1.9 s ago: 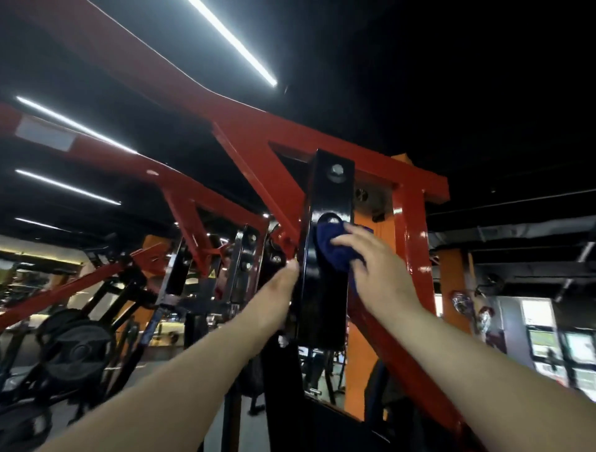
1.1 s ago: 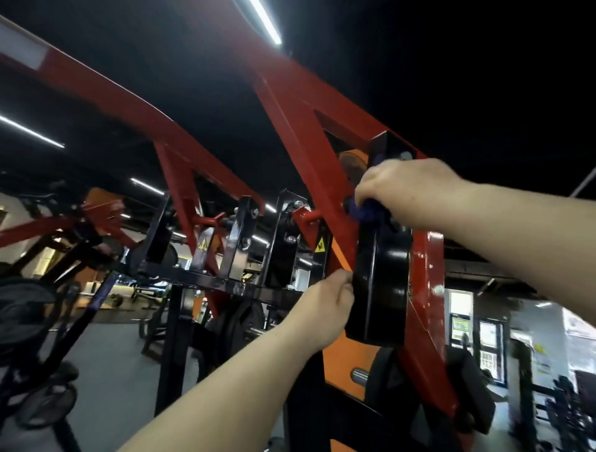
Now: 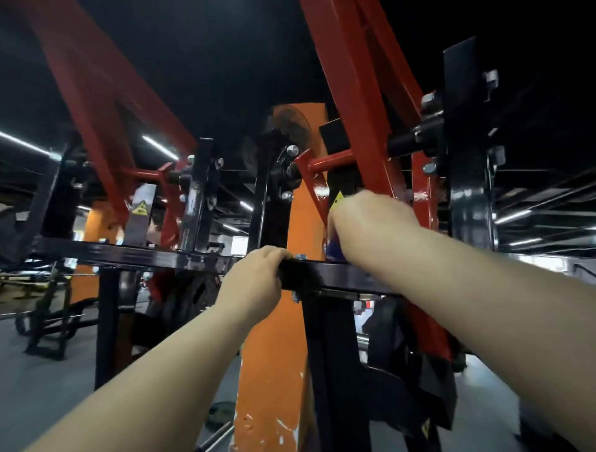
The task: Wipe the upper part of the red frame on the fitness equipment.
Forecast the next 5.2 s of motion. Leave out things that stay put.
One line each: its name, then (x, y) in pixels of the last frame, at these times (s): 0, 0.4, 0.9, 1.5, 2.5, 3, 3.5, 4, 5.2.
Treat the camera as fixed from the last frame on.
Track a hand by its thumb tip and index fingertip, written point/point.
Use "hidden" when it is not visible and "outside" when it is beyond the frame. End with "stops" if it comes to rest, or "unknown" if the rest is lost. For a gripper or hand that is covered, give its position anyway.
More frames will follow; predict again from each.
blue cleaning cloth: (333, 249) (320, 194) (323, 231) (339, 255) (348, 275) (308, 270) (243, 187) (268, 189) (271, 253)
left hand: (271, 269)/(291, 246) (269, 254)/(291, 250) (271, 251)/(284, 248) (271, 251)/(288, 248) (264, 267)/(291, 256) (274, 260)/(292, 253) (235, 190)/(240, 169) (263, 208)/(273, 185) (253, 256)/(288, 256)
right hand: (347, 226)/(341, 226) (350, 205)/(326, 202) (347, 232)/(320, 240) (337, 254)/(313, 258) (367, 271)/(330, 285) (330, 262)/(304, 270) (266, 244)/(275, 228) (273, 272)/(276, 256) (294, 279)/(300, 255)

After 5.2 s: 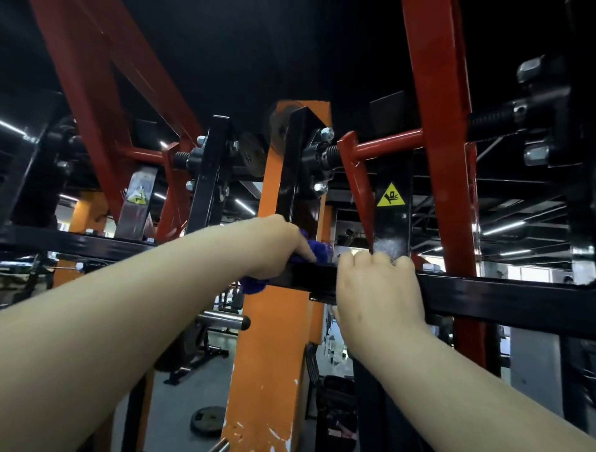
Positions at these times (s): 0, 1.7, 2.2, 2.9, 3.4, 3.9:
blue cleaning cloth: (303, 255) (293, 151) (311, 128) (273, 243) (248, 266) (230, 260)
left hand: (281, 258)/(323, 260) (283, 141)/(285, 108) (300, 139)/(308, 106) (263, 239)/(275, 233) (235, 278)/(262, 263) (223, 253)/(238, 262)

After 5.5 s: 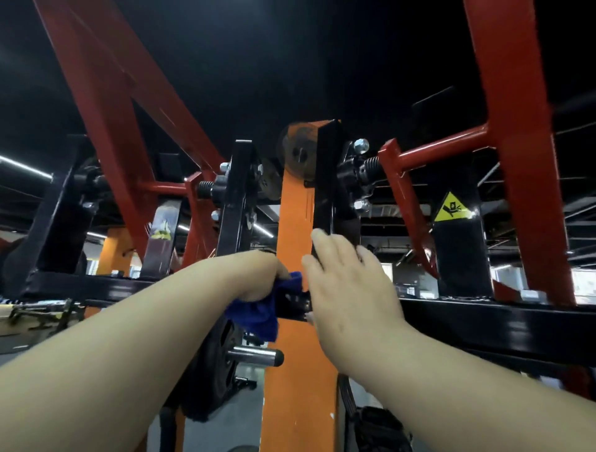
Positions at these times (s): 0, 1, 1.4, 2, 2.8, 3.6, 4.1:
blue cleaning cloth: (261, 309) (238, 226) (230, 195) (250, 227) (200, 278) (144, 272) (162, 273)
right hand: (303, 292)/(301, 248) (278, 292)/(273, 301) (280, 290)/(269, 295) (285, 301)/(270, 303) (284, 298)/(271, 306) (284, 300)/(271, 300) (255, 310)/(246, 295)

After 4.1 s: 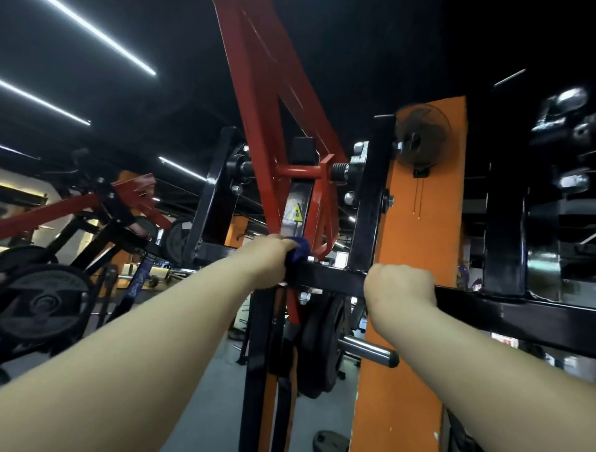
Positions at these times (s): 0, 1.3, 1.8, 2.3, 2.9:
blue cleaning cloth: (297, 253) (284, 248) (292, 246) (258, 240) (256, 226)
left hand: (276, 263)/(298, 246) (281, 264)/(303, 250) (272, 260)/(293, 246) (245, 258)/(258, 239) (245, 223)/(263, 222)
right hand: (399, 304)/(384, 286) (394, 296)/(385, 271) (320, 286)/(318, 248) (325, 277)/(312, 274) (323, 275)/(317, 275)

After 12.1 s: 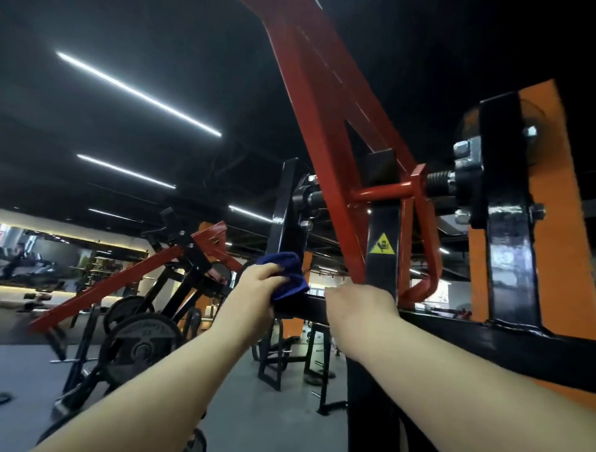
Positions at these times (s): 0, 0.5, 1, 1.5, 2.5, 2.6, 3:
blue cleaning cloth: (284, 274) (282, 218) (281, 219) (303, 275) (379, 305) (466, 324) outside
left hand: (273, 299)/(288, 272) (275, 247)/(276, 207) (276, 245)/(283, 212) (298, 301)/(312, 279) (376, 347)/(383, 289) (462, 377)/(468, 309) outside
right hand: (347, 315)/(338, 299) (336, 315)/(331, 293) (333, 308)/(331, 300) (331, 311)/(333, 291) outside outside unknown

